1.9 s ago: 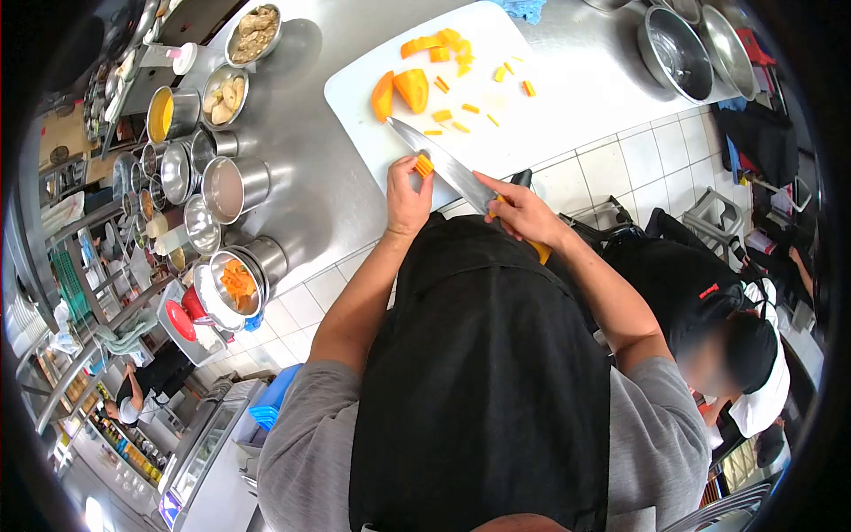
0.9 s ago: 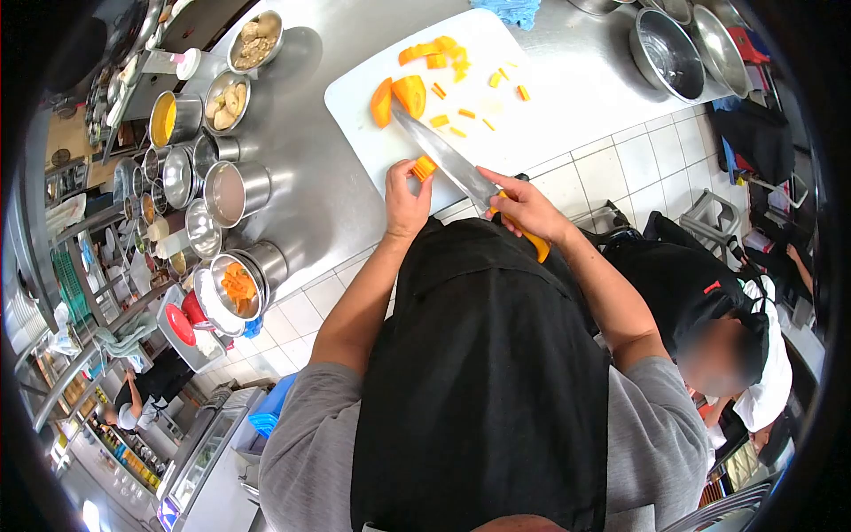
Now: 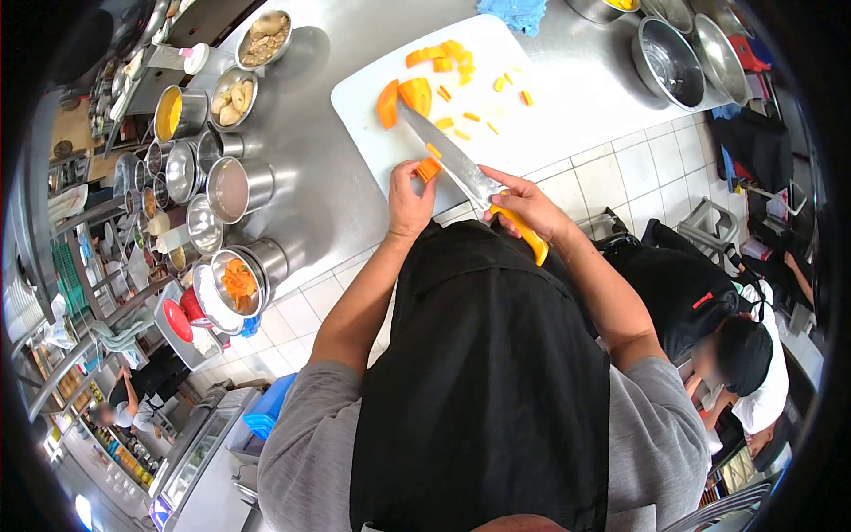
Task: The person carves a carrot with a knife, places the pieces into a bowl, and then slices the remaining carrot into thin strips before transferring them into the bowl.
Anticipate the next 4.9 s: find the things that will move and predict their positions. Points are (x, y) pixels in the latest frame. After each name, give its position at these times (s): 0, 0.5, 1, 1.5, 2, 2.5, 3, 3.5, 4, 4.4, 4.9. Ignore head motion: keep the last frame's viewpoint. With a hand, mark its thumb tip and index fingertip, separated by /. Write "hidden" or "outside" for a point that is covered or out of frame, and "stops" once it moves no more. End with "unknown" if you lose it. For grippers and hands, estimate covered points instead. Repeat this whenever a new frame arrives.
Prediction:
chef's knife with yellow handle: (468, 177) (487, 154) (511, 151) (509, 169) (517, 175) (519, 177) (517, 179) (515, 174) (502, 181) (486, 187) (480, 187)
flower-shaped carved carrot piece: (428, 169) (467, 168) (437, 150) (438, 155) (447, 156) (439, 159) (440, 157) (435, 155) (431, 174) stops
left hand: (431, 181)/(417, 164) (472, 182)/(462, 129) (444, 164)/(436, 138) (442, 166)/(437, 140) (456, 175)/(450, 143) (440, 174)/(447, 142) (452, 175)/(443, 137) (450, 172)/(437, 134) (431, 178)/(428, 164) (421, 176)/(415, 160) (425, 181)/(419, 165)
right hand: (494, 203)/(476, 173) (510, 194)/(504, 156) (533, 188)/(531, 149) (536, 212)/(531, 171) (541, 217)/(537, 176) (545, 219)/(540, 179) (543, 221)/(539, 182) (541, 218)/(537, 179) (535, 220)/(523, 182) (523, 218)/(500, 184) (519, 217)/(491, 187)

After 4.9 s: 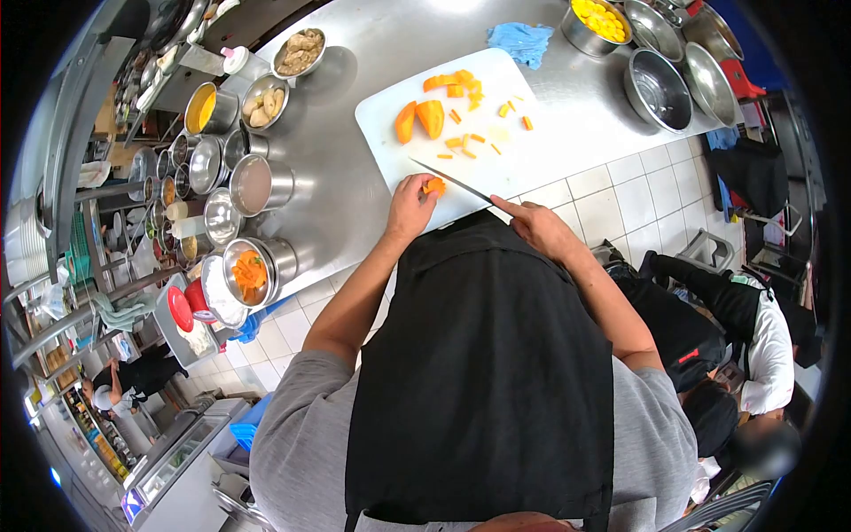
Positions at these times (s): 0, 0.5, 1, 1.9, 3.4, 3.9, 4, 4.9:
chef's knife with yellow handle: (483, 197) (480, 196) (481, 197) (474, 195) (495, 196) (505, 190) (504, 189) (538, 190)
flower-shaped carved carrot piece: (433, 186) (433, 187) (433, 188) (433, 187) (436, 196) (434, 177) (439, 174) (438, 165)
left hand: (434, 193)/(430, 178) (434, 192)/(431, 179) (434, 192)/(431, 180) (434, 192)/(431, 179) (437, 204)/(430, 191) (440, 185)/(441, 168) (447, 187)/(447, 166) (449, 183)/(448, 150)
right hand: (517, 225)/(493, 196) (517, 224)/(492, 197) (516, 226)/(491, 197) (508, 220)/(484, 193) (524, 225)/(507, 195) (534, 221)/(520, 190) (535, 223)/(520, 191) (551, 217)/(547, 192)

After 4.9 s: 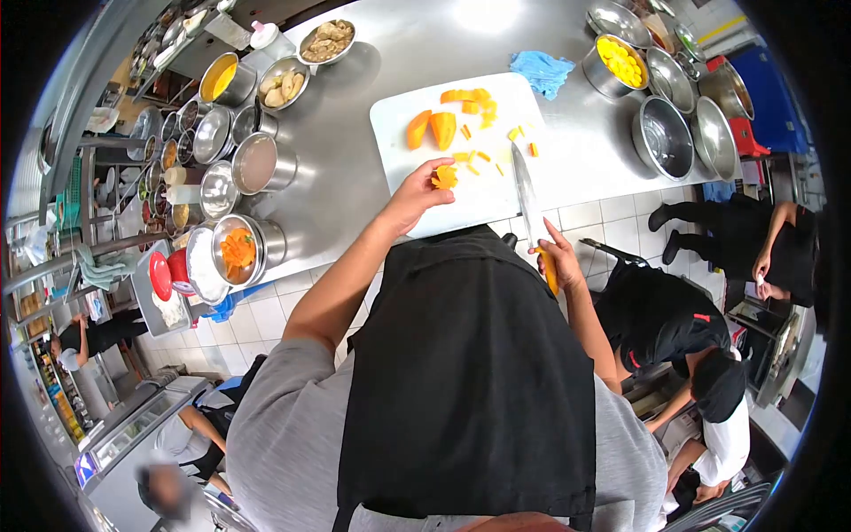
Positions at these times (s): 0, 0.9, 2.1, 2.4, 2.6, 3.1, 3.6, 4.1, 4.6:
chef's knife with yellow handle: (533, 215) (518, 211) (523, 148) (524, 149) (523, 149) (529, 144) stops
flower-shaped carved carrot piece: (444, 176) (430, 185) (428, 195) (429, 194) (430, 192) (427, 181) (416, 166) (424, 159) (394, 148)
left hand: (453, 195)/(456, 163) (428, 197)/(433, 165) (436, 211)/(426, 185) (434, 211)/(426, 186) (434, 210)/(427, 184) (433, 194)/(425, 175) (422, 179)/(411, 161) (421, 170)/(425, 150) (397, 143)/(397, 140)
right hand: (541, 243)/(542, 219) (531, 242)/(531, 217) (527, 166)/(526, 168) (529, 163)/(529, 165) (529, 166)/(529, 168) (529, 164)/(533, 168) stops

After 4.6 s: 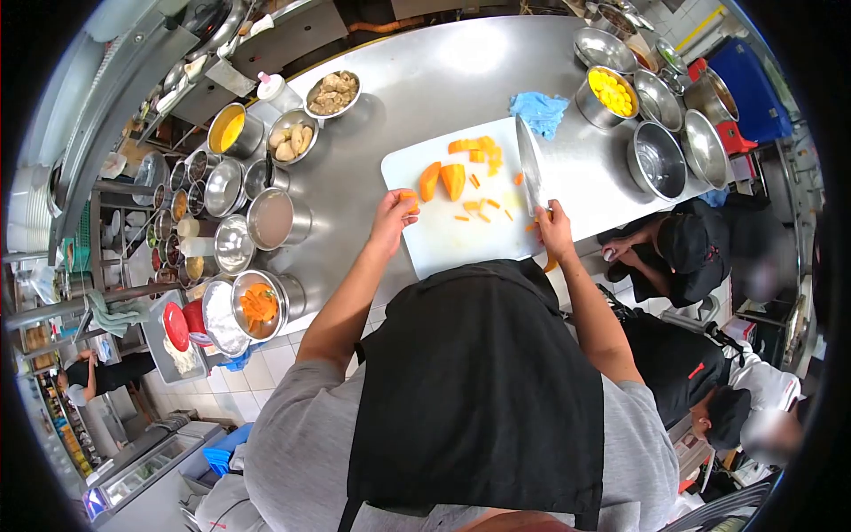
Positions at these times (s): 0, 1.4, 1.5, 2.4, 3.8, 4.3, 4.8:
chef's knife with yellow handle: (535, 188) (535, 190) (535, 191) (523, 239) (556, 222) (557, 225) (542, 228)
flower-shaped carved carrot piece: (408, 202) (406, 172) stops
slender tapered carrot piece: (429, 181) (435, 180) (432, 186) (422, 216) (422, 224) stops
bunch of carrot trimmings: (479, 152) (479, 152) (479, 152) (479, 152) (509, 177) (507, 194) (525, 201)
left hand: (411, 197)/(410, 194) (439, 195)/(433, 173) (435, 197)/(430, 179) (415, 226)/(415, 208) (513, 190)/(495, 159) (512, 215)/(488, 182) (544, 207)/(521, 184)
right hand: (536, 208)/(542, 206) (537, 207)/(543, 209) (538, 209)/(543, 210) (541, 265)/(544, 252) (558, 252)/(564, 234) (565, 256)/(566, 237) (551, 253)/(546, 240)

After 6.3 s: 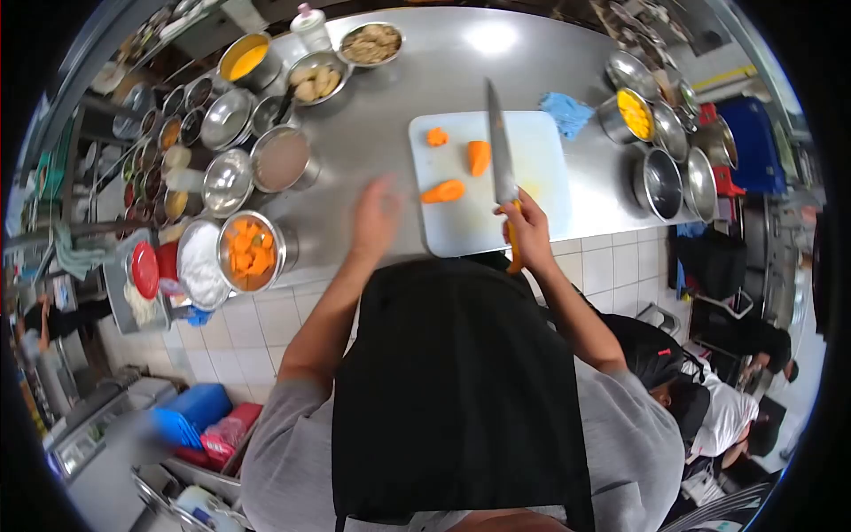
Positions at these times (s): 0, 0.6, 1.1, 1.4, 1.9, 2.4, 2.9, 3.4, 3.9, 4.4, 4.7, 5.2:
chef's knife with yellow handle: (504, 176) (543, 239) (529, 218) (399, 227) (442, 172) (554, 229) (567, 223) (587, 230) (567, 244) (554, 244) (530, 231) (537, 237)
slender tapered carrot piece: (443, 192) (443, 192) (443, 192) (443, 192) (443, 192) (443, 192) (443, 192) (443, 192) (443, 192) (476, 205) (479, 197) (496, 193)
small empty steel bowl: (227, 182) (227, 182) (227, 182) (227, 182) (224, 180) (227, 173) (202, 161) (543, 132) stops
left hand: (399, 195)/(394, 177) (527, 207)/(525, 189) (505, 193)/(498, 182) (326, 208)/(310, 202) (236, 197)/(228, 195) (243, 190)/(236, 191) (193, 161)/(189, 166) (530, 162)/(532, 157) (458, 178)/(454, 155) (472, 210)/(471, 193) (471, 204)/(472, 190) (487, 195)/(497, 182)
right hand: (505, 206)/(504, 188) (553, 264)/(546, 252) (545, 246)/(534, 230) (421, 237)/(402, 215) (463, 204)/(459, 183) (554, 262)/(560, 248) (573, 254)/(575, 238) (590, 260)/(593, 243) (575, 279)/(578, 259) (565, 284)/(569, 263) (544, 262)/(544, 245) (547, 266)/(545, 252)

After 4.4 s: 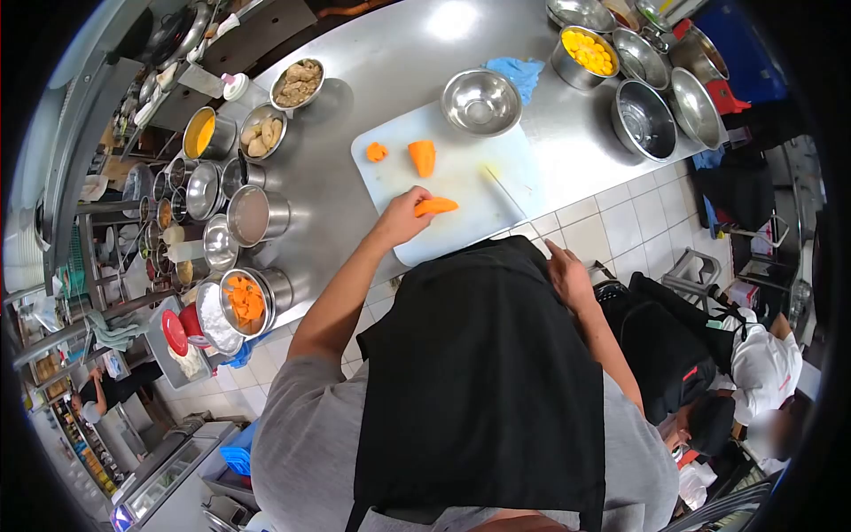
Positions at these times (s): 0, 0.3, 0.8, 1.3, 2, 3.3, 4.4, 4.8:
chef's knife with yellow handle: (529, 223) (494, 218) (504, 222) (504, 222) (493, 222) (502, 227) (500, 228) (492, 223)
slender tapered carrot piece: (433, 206) (433, 197) (451, 188) (461, 178) (450, 193) stops
left hand: (429, 213)/(425, 196) (427, 207)/(424, 193) (442, 193)/(447, 177) (453, 187)/(457, 169) (449, 201)/(447, 186) stops
right hand: (551, 264)/(550, 240) (516, 247)/(514, 228) (522, 251)/(519, 236) (516, 250)/(516, 234) (516, 257)/(511, 234) (531, 263)/(524, 240) (526, 256)/(525, 248) (519, 251)/(518, 245)

